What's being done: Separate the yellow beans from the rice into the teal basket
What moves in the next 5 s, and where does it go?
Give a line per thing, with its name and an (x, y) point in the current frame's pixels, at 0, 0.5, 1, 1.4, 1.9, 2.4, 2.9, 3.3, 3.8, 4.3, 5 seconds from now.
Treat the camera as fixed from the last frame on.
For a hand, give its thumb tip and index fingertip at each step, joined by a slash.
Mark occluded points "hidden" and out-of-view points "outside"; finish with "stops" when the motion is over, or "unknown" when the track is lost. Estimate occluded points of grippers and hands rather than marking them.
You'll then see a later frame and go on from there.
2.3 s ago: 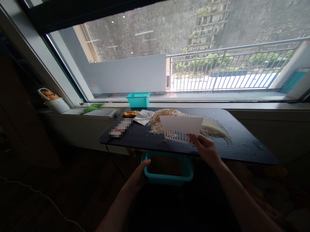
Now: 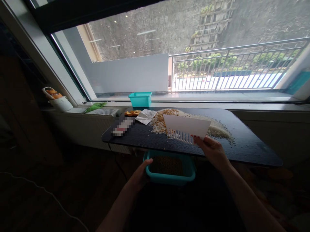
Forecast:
white slotted scraper card: (186, 128) (190, 127) (179, 125) (175, 134) (172, 121) (164, 119) (159, 118) (151, 124) (148, 125) (156, 113) (158, 115)
teal plastic basket: (170, 168) (169, 168) (162, 169) (158, 168) (141, 165) (144, 164) (144, 164) (138, 162) (135, 162) (141, 162) (141, 162)
left hand: (153, 159)/(157, 159) (150, 156)/(156, 158) (143, 158)/(149, 159) (140, 157)/(147, 160) (123, 159)/(130, 159) (127, 157)/(134, 157) (126, 157)/(133, 158) (120, 156)/(127, 156) (117, 156)/(124, 158) (123, 155)/(131, 156) (124, 154)/(131, 155)
right hand: (195, 138)/(192, 141) (198, 137)/(195, 139) (188, 134)/(188, 138) (184, 145)/(181, 145) (178, 129)/(178, 134) (172, 126)/(174, 132) (166, 124)/(168, 130) (159, 131)/(161, 136) (157, 131)/(157, 135) (163, 117)/(166, 123) (164, 119)/(167, 125)

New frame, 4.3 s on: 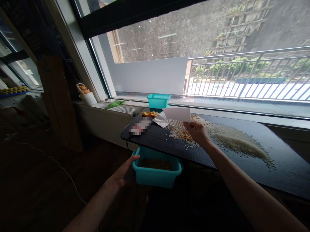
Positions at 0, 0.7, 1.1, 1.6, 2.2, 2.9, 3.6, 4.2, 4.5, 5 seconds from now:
white slotted scraper card: (177, 118) (179, 120) (176, 121) (162, 121) (155, 126) (153, 125) (155, 127) (188, 128) (203, 129) (198, 131)
teal plastic basket: (156, 167) (157, 166) (156, 166) (149, 165) (143, 162) (143, 162) (148, 164) (172, 177) (182, 180) (181, 180)
left hand: (140, 156)/(146, 158) (141, 155)/(146, 157) (139, 154)/(145, 157) (131, 153)/(137, 156) (126, 151)/(130, 156) (126, 150)/(130, 156) (129, 153)/(135, 159) (154, 159)/(161, 165) (162, 160)/(169, 166) (161, 160)/(169, 166)
right hand: (184, 123)/(186, 130) (186, 125)/(187, 132) (183, 127)/(186, 133) (169, 128)/(171, 134) (163, 126)/(159, 126) (163, 120)/(159, 123) (166, 126)/(164, 130) unknown

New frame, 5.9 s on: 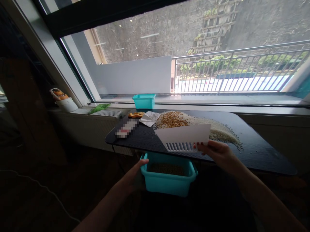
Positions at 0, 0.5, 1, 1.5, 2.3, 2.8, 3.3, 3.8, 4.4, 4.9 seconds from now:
white slotted scraper card: (183, 138) (182, 125) (177, 126) (170, 135) (190, 127) (191, 126) (190, 127) (189, 127) (186, 127) (190, 130)
teal plastic basket: (168, 174) (168, 174) (166, 173) (161, 172) (176, 176) (177, 176) (176, 175) stops
left hand: (148, 159)/(156, 163) (148, 159)/(157, 164) (146, 159)/(155, 163) (142, 159)/(151, 162) (155, 159)/(162, 164) stops
right hand: (197, 145)/(194, 144) (191, 132)/(190, 134) (187, 133)/(185, 133) (183, 142)/(181, 142) (201, 134)/(198, 134) (201, 134)/(198, 134) (201, 135)/(198, 134) (201, 135)/(198, 135) (196, 134)/(193, 133) (202, 137)/(199, 136)

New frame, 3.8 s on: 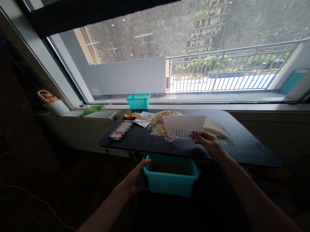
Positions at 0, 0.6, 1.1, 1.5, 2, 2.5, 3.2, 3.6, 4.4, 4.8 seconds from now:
white slotted scraper card: (183, 126) (180, 126) (184, 129) (182, 130) (178, 127) (178, 129) (171, 141) (178, 138) (191, 134) (201, 132)
teal plastic basket: (171, 175) (170, 174) (169, 174) (169, 174) (168, 173) (167, 173) (164, 172) (165, 172) (168, 174) (170, 175)
right hand: (194, 134)/(191, 133) (189, 132)/(187, 132) (195, 135)/(192, 134) (194, 136)/(191, 135) (189, 134)/(186, 133) (190, 137)/(187, 136) (184, 145)/(181, 143) (188, 146)/(186, 144) (196, 145)/(196, 149) (206, 141)/(205, 146)

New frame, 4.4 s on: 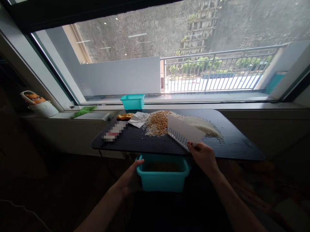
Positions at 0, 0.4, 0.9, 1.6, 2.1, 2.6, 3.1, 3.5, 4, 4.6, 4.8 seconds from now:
white slotted scraper card: (184, 133) (194, 130) (198, 123) (187, 123) (188, 125) (186, 126) (176, 131) (167, 147) (195, 127) (179, 127) (179, 129)
teal plastic basket: (163, 173) (165, 173) (168, 173) (169, 174) (170, 174) (169, 174) (166, 172) (155, 171) (163, 172) (165, 172) (167, 173)
left hand: (143, 159)/(150, 163) (147, 159)/(152, 163) (149, 159)/(154, 163) (149, 159)/(155, 164) (149, 159)/(155, 163) (149, 158)/(155, 164) (146, 158)/(153, 164) (138, 159)/(145, 163) (143, 159)/(150, 162) (145, 159)/(152, 163) (146, 158)/(153, 163)
right hand: (189, 143)/(189, 147) (198, 139)/(198, 144) (202, 133)/(202, 138) (194, 131)/(195, 135) (195, 134)/(196, 138) (193, 134)/(193, 137) (184, 139)/(185, 143) (178, 152)/(177, 152) (197, 136)/(197, 139) (186, 133)/(187, 136) (187, 136)/(188, 139)

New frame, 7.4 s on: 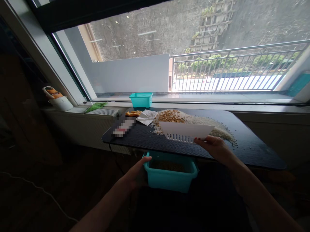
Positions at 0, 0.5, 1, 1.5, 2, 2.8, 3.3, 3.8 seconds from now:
white slotted scraper card: (185, 131) (184, 130) (178, 140) (188, 127) (184, 129) (181, 134) (194, 130) (190, 126)
right hand: (194, 141)/(193, 142) (194, 139)/(195, 142) (190, 147)/(188, 147) (195, 136)/(196, 139) (193, 139)/(194, 142) (188, 144)/(187, 145) (198, 141)/(198, 143) (195, 138)/(194, 139)

